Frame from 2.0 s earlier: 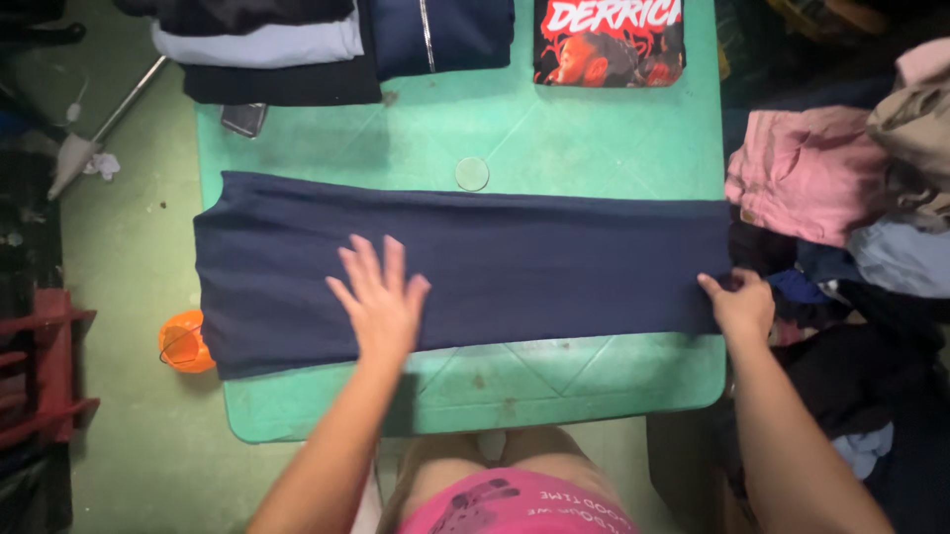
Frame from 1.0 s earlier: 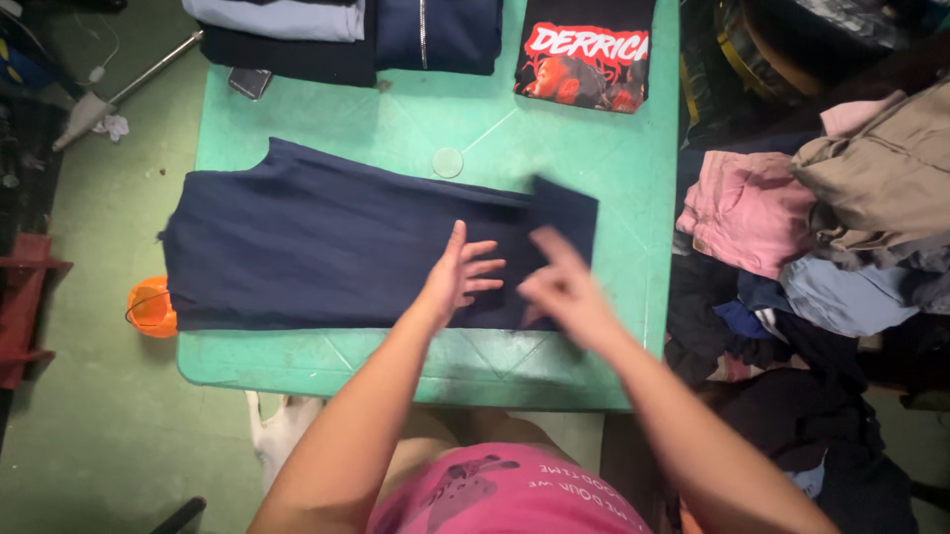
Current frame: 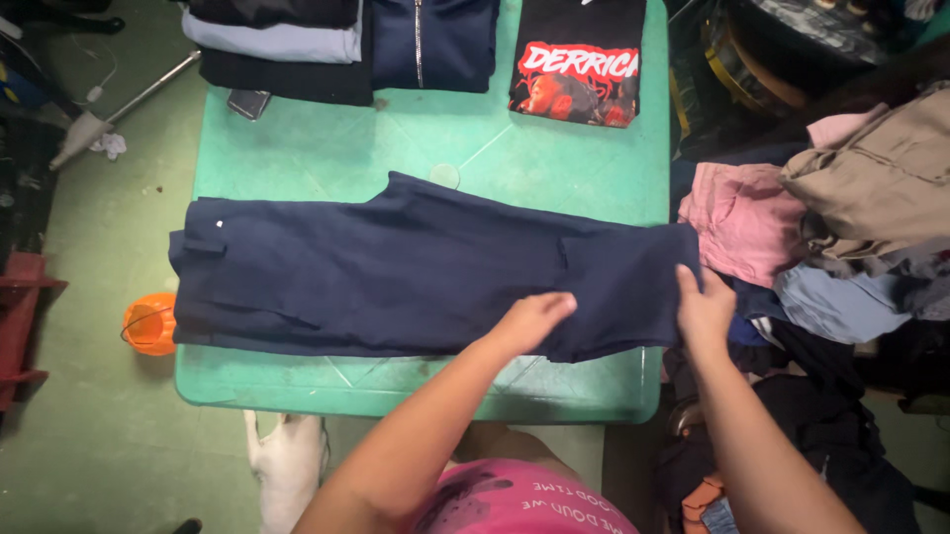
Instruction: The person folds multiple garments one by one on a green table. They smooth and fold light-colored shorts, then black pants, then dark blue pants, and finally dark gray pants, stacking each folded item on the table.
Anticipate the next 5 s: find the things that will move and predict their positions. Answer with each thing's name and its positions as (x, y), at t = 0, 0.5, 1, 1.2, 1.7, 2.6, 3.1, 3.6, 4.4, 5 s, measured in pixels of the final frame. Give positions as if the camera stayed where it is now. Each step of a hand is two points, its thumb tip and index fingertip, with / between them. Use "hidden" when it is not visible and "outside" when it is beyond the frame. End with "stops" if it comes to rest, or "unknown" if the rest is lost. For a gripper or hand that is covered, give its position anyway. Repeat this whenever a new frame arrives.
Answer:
navy blue pants: (430, 274) (383, 276) (389, 280) (387, 281) (356, 275) (366, 273) (404, 263) (444, 278) (454, 269) (449, 270)
left hand: (569, 300)/(568, 291) (495, 289)/(485, 286) (485, 310)/(488, 275) (497, 268)/(485, 268) (405, 245)/(406, 240) (268, 280)/(203, 289) (331, 260)/(318, 244) (404, 271)/(371, 244) (362, 293)/(348, 290) (400, 270)/(401, 261)
right hand: (674, 266)/(684, 264) (495, 319)/(503, 283) (560, 298)/(584, 285) (530, 291)/(542, 267) (397, 307)/(398, 265) (391, 317)/(386, 256) (407, 279)/(410, 248) (482, 299)/(511, 280) (565, 252)/(560, 273) (493, 262)/(496, 253)

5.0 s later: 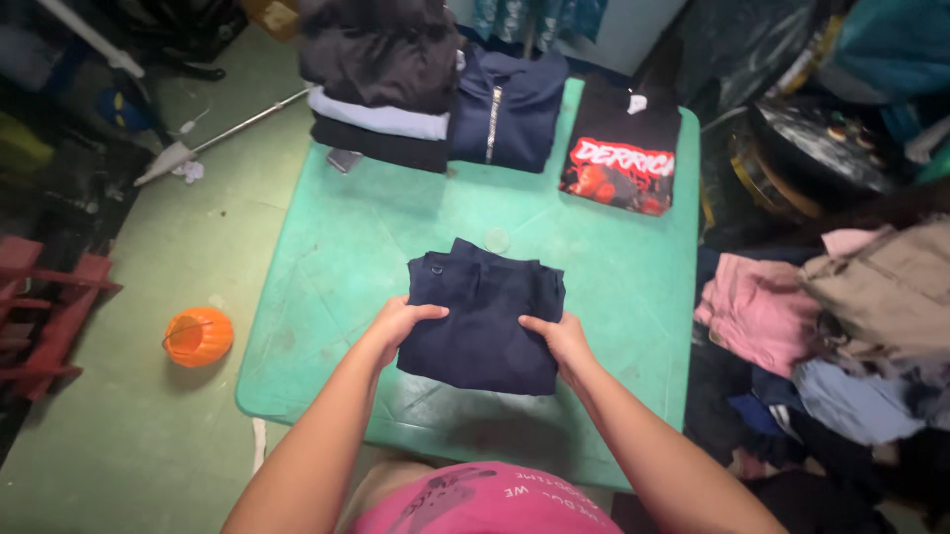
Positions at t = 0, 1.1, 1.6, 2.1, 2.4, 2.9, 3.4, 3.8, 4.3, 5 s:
navy blue pants: (482, 322) (393, 57) (371, 80) stops
left hand: (442, 311)/(443, 306) (363, 38)/outside (357, 35)/outside (391, 292)/(382, 240) (472, 402)/(476, 366) outside outside outside outside outside
right hand: (523, 320)/(526, 314) (382, 44)/outside (385, 50)/outside (466, 320)/(491, 275) (539, 448)/(565, 413) outside outside outside outside outside

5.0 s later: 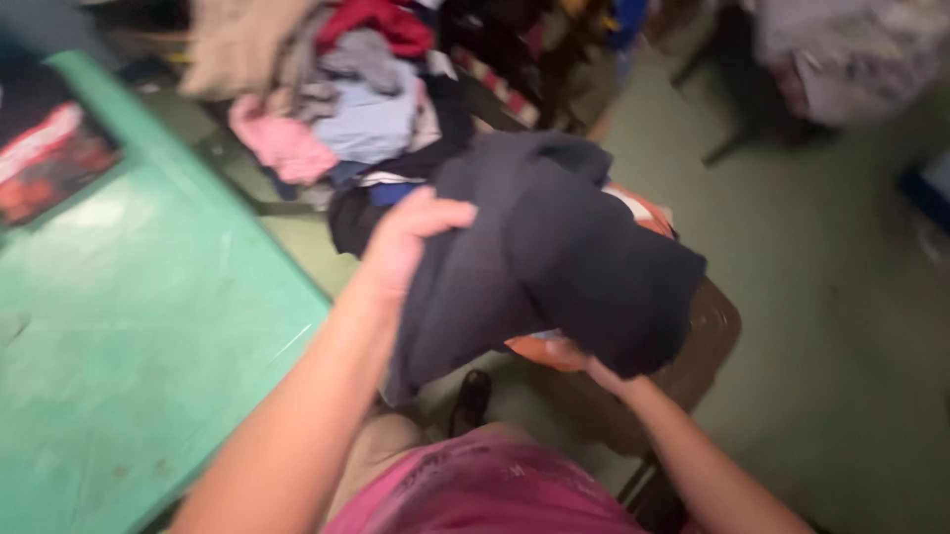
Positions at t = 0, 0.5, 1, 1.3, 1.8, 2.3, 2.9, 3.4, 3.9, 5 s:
dark gray pants: (542, 252) (173, 316) outside outside (141, 360) (116, 377) (40, 312) outside (67, 403) (62, 417)
left hand: (465, 212)/(491, 189) outside (55, 489)/outside outside (0, 481)/(20, 459) outside outside outside outside outside
right hand: (549, 326)/(535, 320) (309, 249)/(315, 255) outside outside (193, 392)/(204, 399) (134, 277)/(119, 288) outside outside (287, 377)/(261, 329) (272, 328)/(286, 298)

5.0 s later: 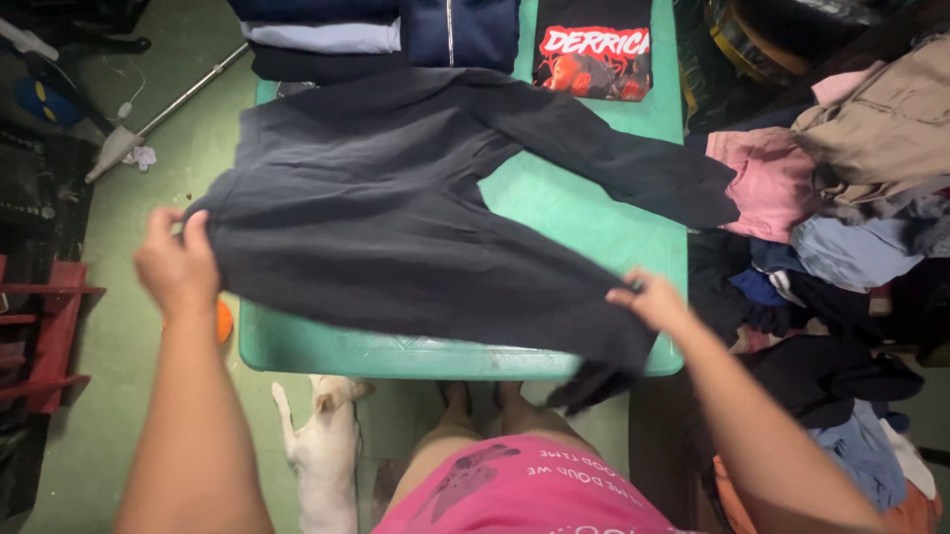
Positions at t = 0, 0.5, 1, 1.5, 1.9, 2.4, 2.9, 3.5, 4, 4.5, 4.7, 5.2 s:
dark gray pants: (423, 200) (394, 203) (397, 216) (402, 221) (394, 218) (406, 201) (389, 217) (389, 206) (396, 215) (397, 214) (399, 214) (415, 192)
left hand: (201, 216)/(183, 222) (174, 299)/(141, 326) (398, 316)/(418, 353) (364, 297)/(342, 323) (252, 315)/(237, 298) (384, 237)/(398, 220) (357, 198)/(344, 191) (342, 198)/(315, 172) (364, 304)/(345, 221) (388, 183)/(391, 182) (383, 196)/(383, 182) (388, 163)/(384, 164)
right hand: (602, 298)/(621, 282) (622, 254)/(637, 254) (592, 333)/(610, 322) (721, 237)/(716, 223) (666, 331)/(636, 307) (691, 258)/(710, 261) (704, 255)/(714, 262) (712, 247)/(705, 249) (728, 280)/(746, 289) (471, 301)/(469, 252) (565, 286)/(574, 252) (709, 245)/(720, 253)

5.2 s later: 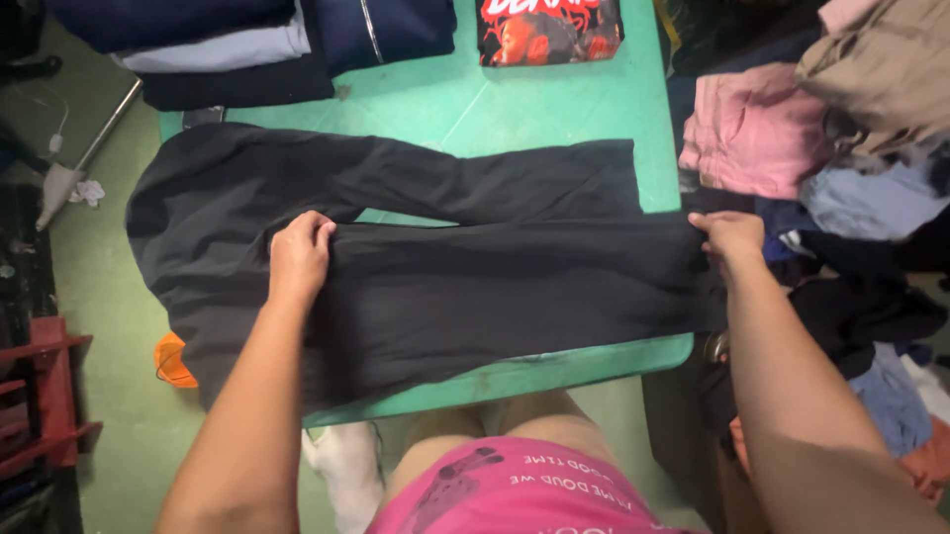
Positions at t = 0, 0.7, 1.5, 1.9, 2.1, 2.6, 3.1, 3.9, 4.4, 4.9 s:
dark gray pants: (371, 242) (363, 263) (379, 237) (382, 241) (382, 241) (383, 245) (386, 245) (383, 237) (383, 252) (383, 252)
left hand: (333, 225)/(329, 227) (285, 219)/(270, 214) (311, 232)/(314, 234) (454, 294)/(432, 257) (438, 319)/(408, 278) (356, 269)/(341, 251) (343, 240)/(350, 235) (325, 223)/(319, 223) (501, 295)/(482, 253) (329, 397)/(273, 424)
right hand: (687, 219)/(701, 223) (631, 95)/(638, 85) (616, 219)/(616, 212) (490, 310)/(480, 266) (531, 292)/(524, 247) (688, 189)/(702, 192) (683, 199)/(696, 183) (689, 181)/(695, 168) (507, 287)/(500, 246) (650, 274)/(692, 231)

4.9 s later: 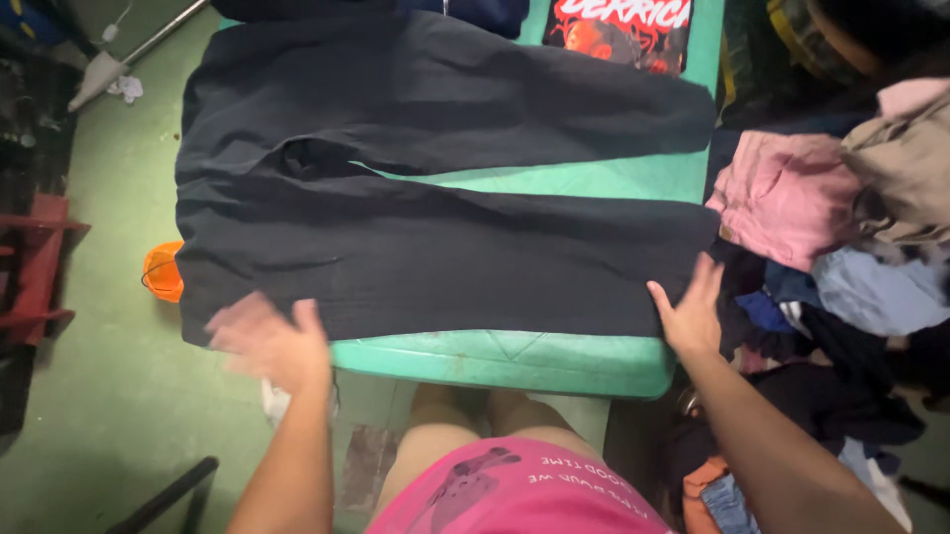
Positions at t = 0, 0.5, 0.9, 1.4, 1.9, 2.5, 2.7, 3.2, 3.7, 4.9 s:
dark gray pants: (393, 200) (391, 216) (378, 233) (367, 219) (360, 206) (351, 192) (355, 198) (372, 209) (381, 209) (380, 199)
left hand: (307, 299)/(245, 305) (208, 354)/(213, 349) (182, 356)/(143, 358) (300, 195)/(304, 194) (289, 173)/(281, 170) (283, 168)/(274, 162) (320, 185)/(313, 172) (341, 190)/(343, 185) (361, 196)/(357, 195) (395, 185)/(390, 184)
right hand: (648, 285)/(700, 256) (678, 312)/(701, 326) (657, 295)/(670, 285) (500, 232)/(502, 228) (516, 224)/(521, 221) (484, 220)/(504, 209) (419, 301)/(431, 278) (419, 295)/(434, 289) (420, 298)/(437, 290) (411, 347)/(420, 339)

